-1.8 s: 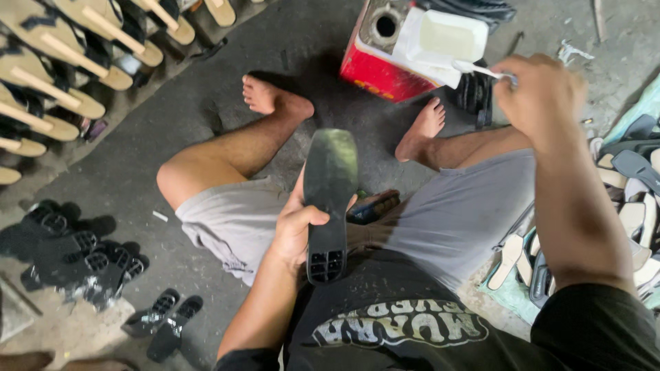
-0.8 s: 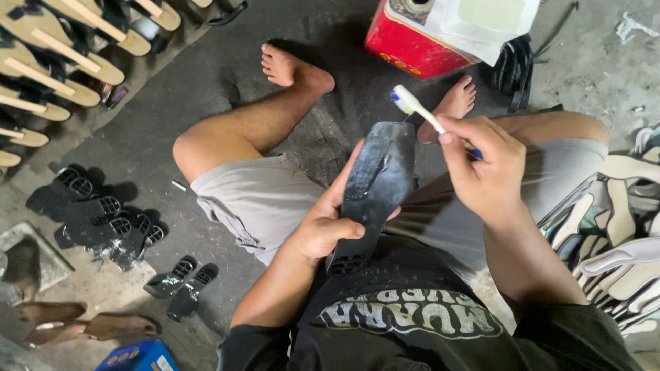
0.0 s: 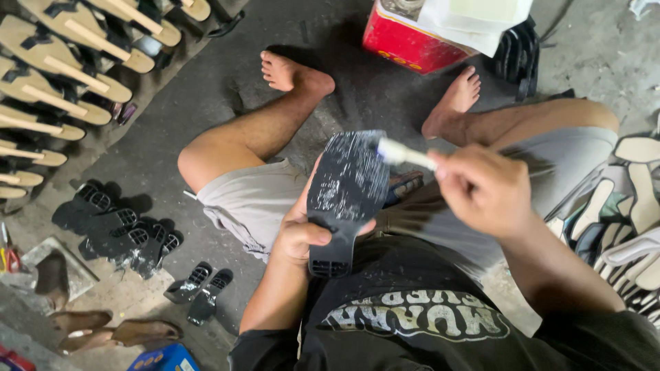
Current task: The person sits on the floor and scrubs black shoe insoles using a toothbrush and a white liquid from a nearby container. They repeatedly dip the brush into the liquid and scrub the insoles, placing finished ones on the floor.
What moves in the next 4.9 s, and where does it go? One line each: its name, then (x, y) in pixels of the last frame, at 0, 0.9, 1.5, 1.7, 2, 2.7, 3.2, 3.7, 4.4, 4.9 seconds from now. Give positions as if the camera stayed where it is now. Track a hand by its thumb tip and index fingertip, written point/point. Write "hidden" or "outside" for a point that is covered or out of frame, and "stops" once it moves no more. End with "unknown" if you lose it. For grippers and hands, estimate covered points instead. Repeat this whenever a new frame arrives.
white and blue toothbrush: (423, 161) (403, 200) (498, 4) (515, 21) (426, 157) (402, 160) (397, 189) (410, 143) (444, 176) outside
black shoe sole: (344, 202) (343, 190) (368, 186) (343, 169) (361, 161) (372, 175) (364, 165) (362, 168) (351, 135) (348, 146)
left hand: (320, 244)/(334, 150) (322, 228)/(328, 144) (350, 221)/(365, 162) (335, 204)/(343, 146) (349, 209)/(352, 140) (357, 232)/(365, 146) (282, 181)/(359, 136) (257, 184)/(353, 141) (342, 194)/(365, 147) (351, 182)/(358, 151)
right hand: (437, 169)/(435, 166) (422, 189)/(414, 187) (515, 9)/(512, 5) (534, 33)/(526, 25) (439, 158)/(433, 145) (421, 159)/(416, 155) (415, 188)/(406, 180) (428, 156)/(426, 149) (400, 200)/(402, 176) (519, 8)/(515, 4)

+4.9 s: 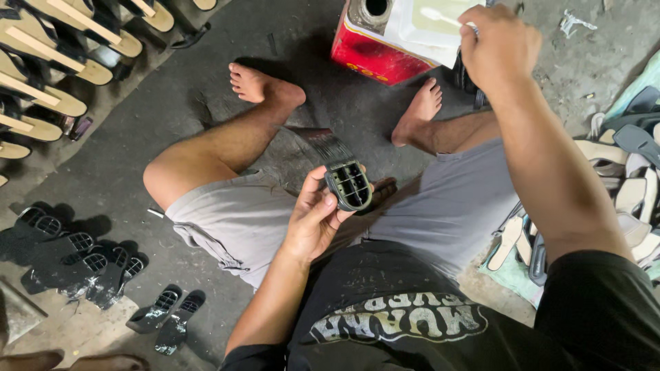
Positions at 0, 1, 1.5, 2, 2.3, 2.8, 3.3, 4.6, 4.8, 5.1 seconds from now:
white and blue toothbrush: (452, 21) (398, 192) (385, 183) (374, 246) (357, 204) (384, 118) (343, 119) outside outside outside
black shoe sole: (325, 160) (296, 155) (274, 238) (302, 246) (276, 248) (54, 233) (180, 338) (199, 339) stops
left hand: (330, 195)/(334, 164) (321, 217)/(313, 173) (344, 222)/(305, 179) (325, 211)/(314, 213) (335, 209)/(302, 187) (50, 296)/(56, 233) (168, 342)/(171, 333) (195, 180)/(152, 169) (214, 169)/(171, 160) (226, 170)/(186, 161)
right hand: (472, 32)/(468, 28) (407, 182)/(408, 176) (395, 183)/(399, 176) (381, 230)/(383, 221) (370, 192)/(373, 185) (393, 126)/(394, 122) (346, 122)/(346, 121) outside outside outside

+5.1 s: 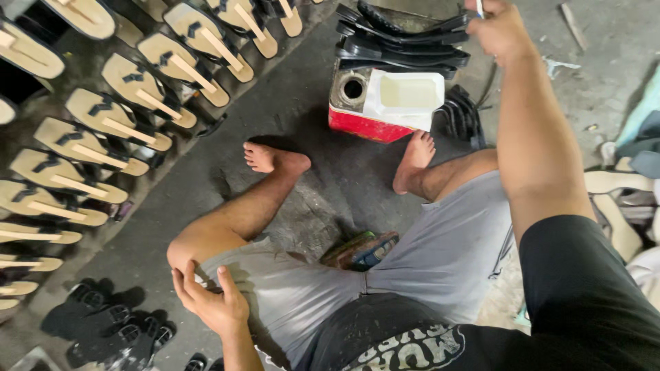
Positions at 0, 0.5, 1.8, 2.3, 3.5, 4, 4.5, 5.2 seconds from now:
white and blue toothbrush: (480, 8) (508, 1) (400, 181) (410, 119) (354, 218) (355, 220) (354, 229) (417, 122)
black shoe sole: (415, 26) (412, 13) (287, 281) (302, 295) (323, 291) (318, 292) (313, 298) (329, 287)
left hand: (222, 266)/(188, 263) (239, 262)/(197, 262) (249, 267)/(293, 256) (233, 282)/(286, 243) (239, 278)/(303, 236) (237, 284)/(303, 247) (229, 287)/(301, 258) (277, 272)/(324, 258)
right hand: (473, 25)/(470, 7) (475, 8)/outside (400, 190)/(405, 178) (432, 129)/(424, 123) (365, 231)/(361, 227) (368, 237)/(365, 234) (373, 237)/(370, 233) (424, 130)/(428, 126)

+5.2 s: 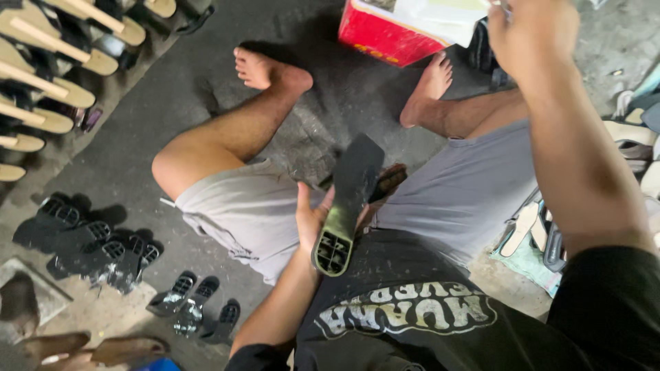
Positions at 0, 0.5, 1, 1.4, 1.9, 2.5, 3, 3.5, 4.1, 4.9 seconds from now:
white and blue toothbrush: (489, 4) (458, 79) (371, 197) (378, 155) (372, 213) (389, 134) (420, 177) (459, 31) (465, 63) (404, 159)
black shoe sole: (348, 204) (330, 170) (334, 161) (348, 171) (323, 159) (327, 159) (309, 138) (316, 121) (285, 109) (221, 195)
left hand: (296, 180)/(347, 171) (256, 169)/(326, 136) (249, 175)/(332, 130) (260, 189)/(348, 138) (240, 199)/(324, 130) (233, 180)/(311, 127) (282, 174)/(326, 135) (320, 176)/(332, 145) (315, 182)/(317, 150) (339, 206)/(318, 152)
right hand: (495, 16)/(500, 12) (470, 89)/(469, 82) (384, 186)/(383, 182) (398, 155)/(396, 150) (390, 201)/(386, 196) (409, 150)/(408, 146) (381, 217)/(378, 191) (475, 48)/(476, 38) (477, 72)/(475, 65) (419, 155)/(421, 151)

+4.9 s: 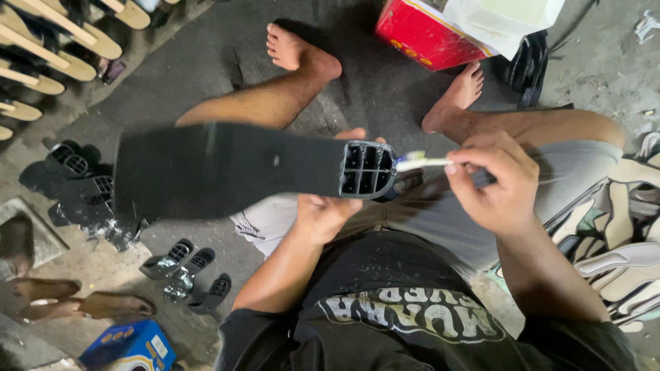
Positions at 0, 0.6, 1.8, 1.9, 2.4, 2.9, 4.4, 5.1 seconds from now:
white and blue toothbrush: (435, 162) (411, 192) (388, 77) (380, 81) (402, 57) outside outside (487, 85)
black shoe sole: (253, 170) (323, 217) (190, 269) (203, 274) (217, 304) stops
black shoe sole: hidden hidden hidden hidden hidden hidden (374, 171) (385, 154)
left hand: (364, 200)/(351, 141) (370, 166)/(340, 159) (180, 286)/(174, 272) (186, 302)/(179, 286) (186, 249)/(192, 239) (244, 130)/(195, 112) (358, 142)/(395, 117) (315, 120)/(384, 89)
right hand: (451, 160)/(455, 157) (429, 186)/(436, 182) (392, 82)/(387, 74) (388, 87)/(383, 81) (408, 71)/(410, 63) outside outside (502, 103)/(500, 84)

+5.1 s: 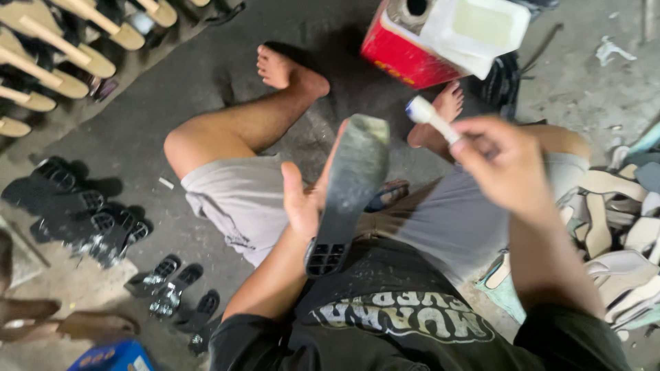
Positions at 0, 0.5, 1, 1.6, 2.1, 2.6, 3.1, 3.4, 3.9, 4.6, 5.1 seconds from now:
white and blue toothbrush: (443, 128) (374, 205) (382, 215) (432, 159) (416, 198) (520, 34) (409, 181) (386, 209) (387, 200) (394, 198) (428, 229)
black shoe sole: (349, 194) (358, 198) (351, 201) (354, 215) (342, 188) (363, 189) (368, 168) (365, 165) (367, 166) (371, 161) (343, 145)
left hand: (280, 166)/(348, 132) (276, 182)/(357, 136) (256, 182)/(346, 136) (255, 182)/(356, 150) (271, 163)/(343, 143) (296, 164)/(369, 152) (282, 160)/(369, 135) (274, 166)/(355, 129) (275, 174)/(355, 125) (270, 164)/(361, 120) (256, 165)/(315, 107)
right hand: (458, 144)/(455, 126) (395, 198)/(394, 195) (410, 205)/(408, 201) (450, 174)/(446, 160) (445, 194)/(440, 188) (539, 46)/(535, 38) (429, 181)/(424, 168) (401, 199)/(402, 196) (403, 198)/(404, 195) (412, 194)/(409, 188) (400, 232)/(398, 198)

